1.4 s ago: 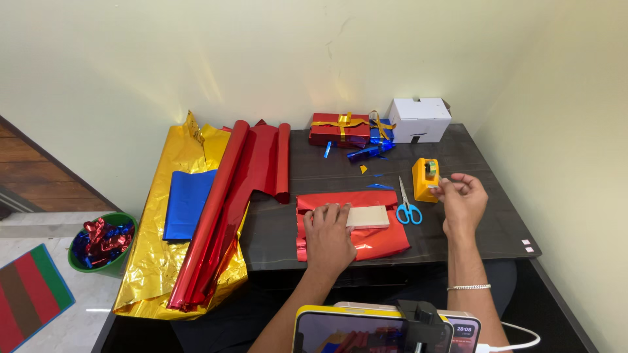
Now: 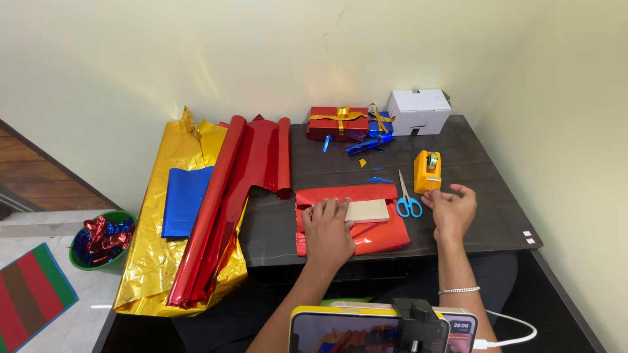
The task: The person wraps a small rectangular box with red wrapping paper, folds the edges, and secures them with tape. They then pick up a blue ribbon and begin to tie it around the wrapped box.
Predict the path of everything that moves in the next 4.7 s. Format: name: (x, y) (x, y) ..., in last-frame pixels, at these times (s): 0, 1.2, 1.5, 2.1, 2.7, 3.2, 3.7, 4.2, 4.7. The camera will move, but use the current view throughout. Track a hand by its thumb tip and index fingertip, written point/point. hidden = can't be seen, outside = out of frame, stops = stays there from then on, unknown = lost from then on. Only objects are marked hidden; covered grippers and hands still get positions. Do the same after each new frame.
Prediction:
piece of clear tape: (432, 193) (369, 177) (370, 176) (321, 211) (322, 211) (323, 210) hidden hidden hidden
left hand: (349, 223)/(346, 198) (329, 229)/(321, 206) (330, 228)/(316, 203) (330, 230)/(312, 200) (330, 230)/(314, 200) (324, 228)/(315, 203) stops
right hand: (435, 190)/(452, 185) (352, 227)/(369, 174) (348, 226)/(370, 173) (321, 204)/(335, 187) (326, 202)/(341, 187) (327, 199)/(338, 188) (338, 210)/(331, 197) (345, 223)/(336, 214) (352, 263)/(352, 240)

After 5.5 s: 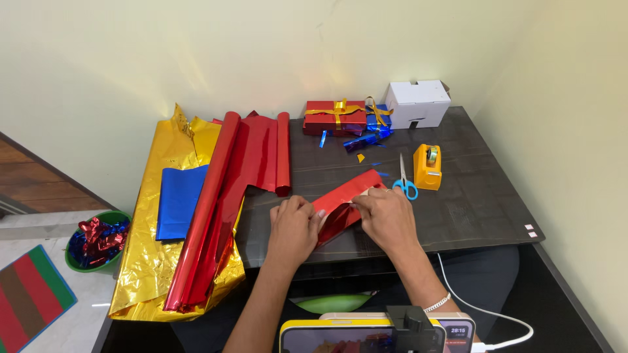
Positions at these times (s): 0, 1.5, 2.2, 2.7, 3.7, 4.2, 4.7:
small beige rectangular box: hidden (350, 187) (344, 195) (344, 197) (332, 199) (338, 196) hidden
cut sheet of red wrapping paper: (341, 206) (360, 197) (353, 204) (352, 205) (351, 206) (355, 204) (358, 196)
left hand: (322, 214)/(314, 214) (325, 181)/(353, 169) (313, 179)/(330, 173) (322, 176)/(333, 171) (304, 188)/(318, 176) (307, 187)/(308, 184) (338, 202)/(337, 183)
right hand: (356, 202)/(355, 201) (361, 186)/(365, 166) (347, 204)/(351, 179) (348, 205)/(353, 179) (338, 231)/(348, 186) (349, 226)/(357, 180) (346, 216)/(350, 179)

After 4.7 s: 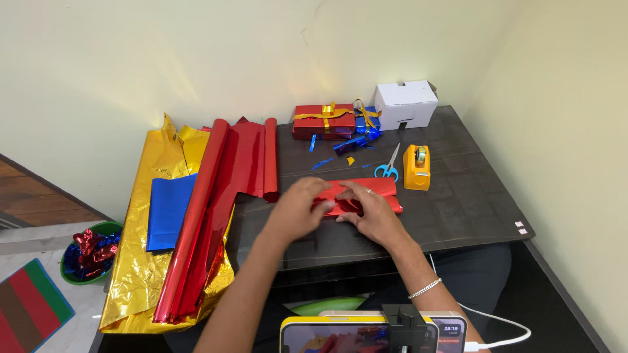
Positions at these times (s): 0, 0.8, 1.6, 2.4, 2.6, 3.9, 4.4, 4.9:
piece of clear tape: hidden hidden (419, 164) (421, 167) (420, 172) (413, 186) (346, 197) (345, 197)
left hand: (331, 205)/(329, 186) (337, 215)/(341, 194) (341, 216)/(340, 199) (341, 215)/(341, 198) (341, 214)/(340, 198) (341, 215)/(341, 199) (341, 214)/(338, 204) (342, 216)/(336, 198)
right hand: (339, 219)/(341, 182) (349, 215)/(361, 179) (417, 165)/(423, 173) (424, 165)/(423, 167) (425, 170)/(427, 167) (412, 182)/(431, 175) (346, 194)/(363, 178) (347, 196)/(360, 183)

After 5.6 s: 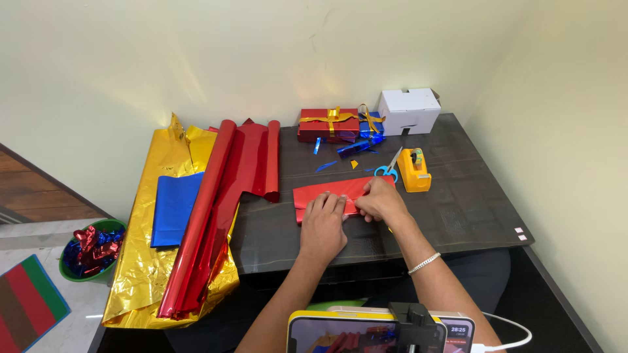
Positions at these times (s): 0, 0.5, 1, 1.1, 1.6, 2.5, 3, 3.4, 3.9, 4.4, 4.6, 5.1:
piece of clear tape: hidden hidden (416, 172) (414, 173) (414, 173) (422, 169) (420, 177) (420, 180) (420, 192) (379, 193) stops
left hand: (343, 217)/(343, 196) (342, 219)/(341, 196) (356, 220)/(349, 198) (368, 223)/(357, 196) (376, 219)/(374, 197) (376, 219)/(375, 188) (375, 218)/(374, 188) (375, 218)/(374, 187) (375, 218)/(374, 185) (375, 220)/(364, 179) stops
right hand: (359, 202)/(365, 195) (429, 171)/(442, 174) (415, 173)/(423, 175) (412, 172)/(421, 175) (412, 173)/(420, 176) (424, 165)/(424, 169) (426, 172)/(436, 163) (425, 178)/(443, 165) (423, 187)/(442, 177) (377, 192)/(398, 173) (376, 193)/(396, 175) (378, 197)/(390, 182)

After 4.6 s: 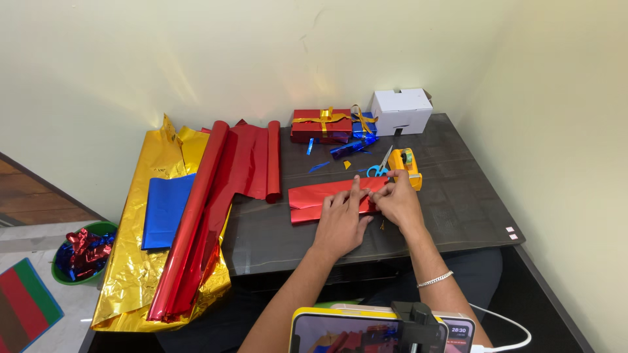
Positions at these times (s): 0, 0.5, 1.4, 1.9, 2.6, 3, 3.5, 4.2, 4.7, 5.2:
piece of clear tape: hidden hidden hidden hidden hidden hidden (408, 174) (415, 170) stops
left hand: (370, 220)/(355, 178) (371, 220)/(358, 179) (372, 220)/(360, 179) (369, 220)/(365, 193) (369, 219)/(366, 192) (369, 217)/(365, 191) (345, 222)/(344, 186) (330, 224)/(320, 204) stops
right hand: (371, 193)/(390, 176) (373, 197)/(385, 182) (373, 196)/(383, 184) (376, 196)/(380, 192) (380, 206)/(375, 192) (402, 181)/(409, 175) (406, 173)/(417, 173) (415, 167)/(417, 174) (422, 165)/(421, 174) (421, 168)/(421, 167)

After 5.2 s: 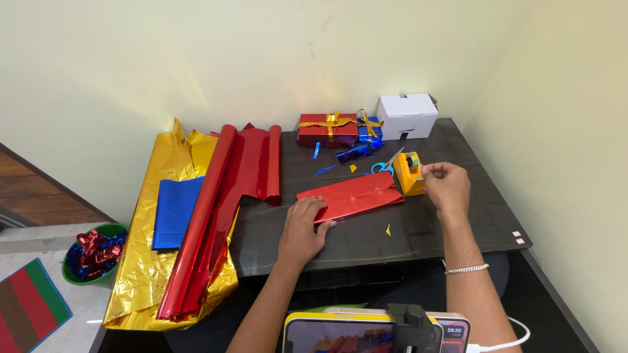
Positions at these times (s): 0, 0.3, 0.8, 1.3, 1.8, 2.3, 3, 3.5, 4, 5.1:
piece of clear tape: (421, 171) (421, 179) (421, 181) (420, 186) (423, 195) (364, 193) (326, 208) stops
left hand: (333, 223)/(324, 203) (333, 223)/(324, 202) (333, 222)/(323, 203) (333, 223)/(323, 203) (330, 222)/(323, 207) (335, 224)/(319, 205) (335, 226)/(312, 198) (334, 223)/(311, 197) (334, 224)/(319, 207) (328, 222)/(318, 204)
right hand: (425, 170)/(425, 169) (425, 174)/(433, 168) (424, 182)/(437, 173) (423, 185)/(437, 175) (424, 191)/(442, 184) (363, 191)/(376, 176) (331, 205)/(343, 187) (329, 206)/(342, 190) (326, 208)/(341, 192) (333, 224)/(325, 204)

